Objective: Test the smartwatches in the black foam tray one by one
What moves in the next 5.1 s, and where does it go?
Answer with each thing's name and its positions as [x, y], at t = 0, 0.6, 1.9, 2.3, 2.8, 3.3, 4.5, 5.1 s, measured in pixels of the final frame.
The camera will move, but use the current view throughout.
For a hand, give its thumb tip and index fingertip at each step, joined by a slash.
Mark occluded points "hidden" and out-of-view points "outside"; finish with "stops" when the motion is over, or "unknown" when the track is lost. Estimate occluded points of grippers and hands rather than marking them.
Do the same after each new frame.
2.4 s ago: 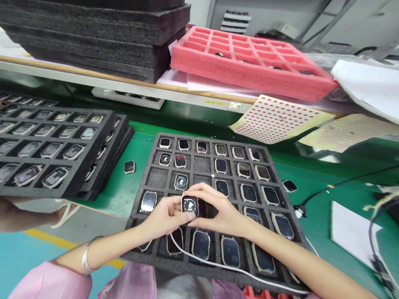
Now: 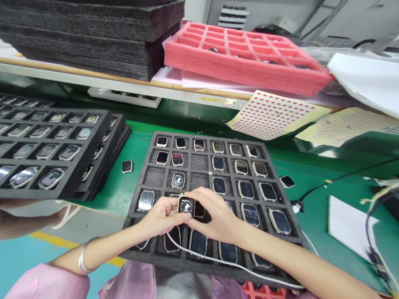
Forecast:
square smartwatch body: [186, 207] [188, 205] [188, 209] [185, 219] [187, 218] [190, 204] [186, 208] [185, 208]
left hand: [195, 214]/[189, 216] [192, 217]/[193, 221] [190, 217]/[195, 217] [185, 227]/[189, 233] [191, 226]/[192, 231] [195, 223]/[195, 217] [191, 213]/[193, 215] [190, 212]/[191, 215]
right hand: [185, 216]/[184, 198] [187, 216]/[187, 198] [188, 219]/[185, 200] [194, 226]/[184, 207] [197, 224]/[185, 206] [194, 213]/[188, 196] [186, 216]/[184, 199] [187, 218]/[184, 196]

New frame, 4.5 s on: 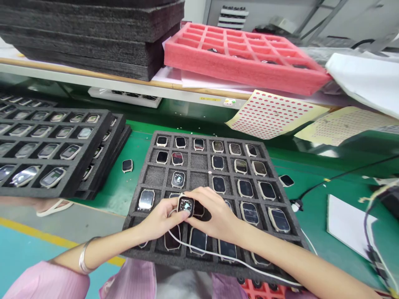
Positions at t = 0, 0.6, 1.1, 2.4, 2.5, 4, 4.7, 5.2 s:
square smartwatch body: [186, 206] [185, 206] [184, 198] [191, 208] [192, 212] [296, 199] stops
square smartwatch body: [219, 184] [219, 184] [219, 184] [219, 184] [219, 184] [224, 197] [213, 210] [212, 212]
left hand: [191, 211]/[193, 213] [190, 210]/[191, 213] [185, 198]/[193, 195] [196, 226]/[194, 205] [197, 230]/[196, 206] [221, 220]/[218, 204] [220, 217]/[216, 212] [218, 218]/[217, 212]
right hand: [186, 213]/[184, 197] [187, 216]/[184, 195] [185, 199]/[179, 192] [187, 223]/[183, 201] [193, 223]/[189, 202] [222, 207]/[216, 185] [211, 225]/[206, 200] [210, 228]/[206, 199]

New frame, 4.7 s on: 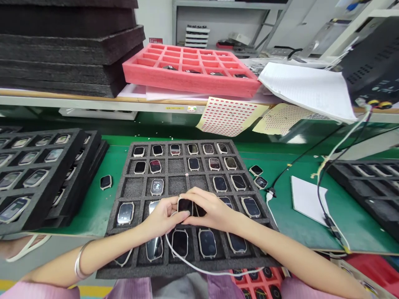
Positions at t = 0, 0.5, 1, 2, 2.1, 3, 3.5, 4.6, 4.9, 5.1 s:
square smartwatch body: [185, 207] [185, 209] [186, 211] [203, 184] stops
square smartwatch body: [220, 184] [220, 184] [220, 184] [221, 184] [221, 185] [214, 197] [214, 198] [218, 199] [224, 184] [223, 185]
left hand: [192, 213]/[191, 209] [191, 213]/[193, 208] [192, 215]/[194, 209] [226, 205]/[223, 193] [227, 207]/[223, 195] [222, 202]/[221, 197] [223, 203]/[221, 198] [226, 209]/[224, 197] stops
right hand: [186, 222]/[180, 199] [186, 225]/[181, 198] [187, 225]/[182, 202] [223, 193]/[219, 182] [222, 192]/[219, 181] [217, 205]/[212, 186] [215, 208]/[211, 187] [221, 207]/[217, 187] [227, 191]/[223, 173] [241, 191]/[233, 178]

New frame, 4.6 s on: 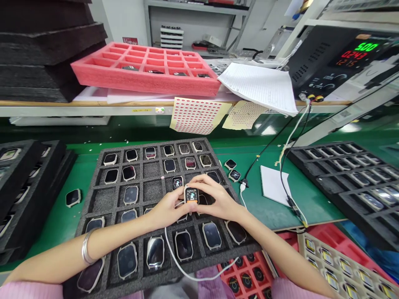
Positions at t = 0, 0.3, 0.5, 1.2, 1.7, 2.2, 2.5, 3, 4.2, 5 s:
black charging dock with white cable: hidden [189, 194] [189, 195] [186, 205] hidden hidden hidden hidden [194, 218] hidden
square smartwatch body: [191, 196] [198, 180] stops
square smartwatch body: [213, 177] [214, 177] [214, 178] [194, 204] [190, 210] [190, 211] [191, 212] [192, 213] [214, 180] [214, 180]
square smartwatch body: [225, 200] [225, 200] [225, 200] [225, 200] [225, 200] [225, 200] [225, 200] [225, 200] [230, 207] [195, 210]
left hand: [197, 205]/[197, 193] [197, 209]/[197, 194] [197, 207]/[196, 194] [201, 216]/[199, 207] [200, 216]/[198, 212] [200, 218]/[198, 214] [200, 219]/[199, 214] [200, 221]/[201, 215] [202, 232]/[201, 219] [202, 217]/[204, 211]
right hand: [192, 204]/[187, 185] [200, 187]/[196, 169] [214, 184]/[206, 174] [197, 214]/[187, 197] [191, 219]/[185, 201] [192, 221]/[186, 201] [193, 222]/[186, 202] [195, 223]/[189, 203] [229, 209]/[222, 200] [195, 220]/[189, 203]

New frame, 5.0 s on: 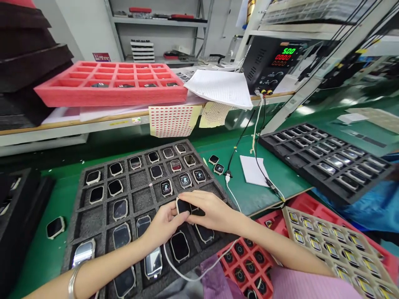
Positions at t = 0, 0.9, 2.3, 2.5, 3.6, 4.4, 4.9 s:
square smartwatch body: [184, 208] [183, 213] [212, 197] [211, 196] [206, 192] stops
square smartwatch body: [193, 205] [193, 205] [193, 205] [190, 203] [170, 215] [168, 221] [169, 222]
left hand: [191, 212]/[193, 207] [189, 217]/[189, 215] [189, 222]/[188, 209] [182, 228]/[181, 218] [179, 223]/[179, 217] [175, 227]/[176, 223] [176, 227]/[176, 224]
right hand: [185, 217]/[177, 202] [184, 222]/[177, 203] [204, 204]/[195, 193] [194, 210]/[185, 199] [175, 225]/[164, 211] [169, 232]/[164, 214] [169, 237]/[164, 213]

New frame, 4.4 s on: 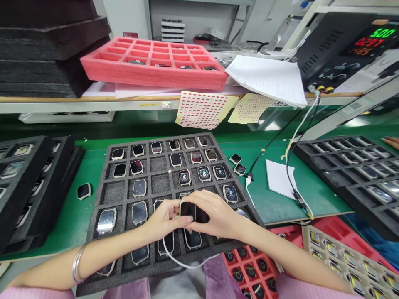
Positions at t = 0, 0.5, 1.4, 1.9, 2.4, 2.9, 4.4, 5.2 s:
black charging dock with white cable: hidden hidden [174, 207] [165, 203] hidden hidden hidden [146, 216]
square smartwatch body: [188, 212] [188, 213] [210, 198] [208, 197] [206, 196] [204, 196] [204, 196] hidden
square smartwatch body: hidden hidden [187, 202] [182, 197] [161, 205] [160, 212] [162, 216] hidden
left hand: [194, 219]/[195, 215] [195, 220]/[194, 216] [183, 222]/[185, 206] [172, 217]/[172, 204] [171, 212]/[173, 203] [171, 216]/[174, 209] [172, 220]/[174, 213] [152, 231]/[154, 213]
right hand: [186, 222]/[184, 204] [186, 227]/[183, 203] [210, 205]/[203, 186] [186, 201]/[177, 189] [167, 212]/[156, 199] [166, 218]/[158, 204] [166, 223]/[159, 206] [170, 208]/[160, 199]

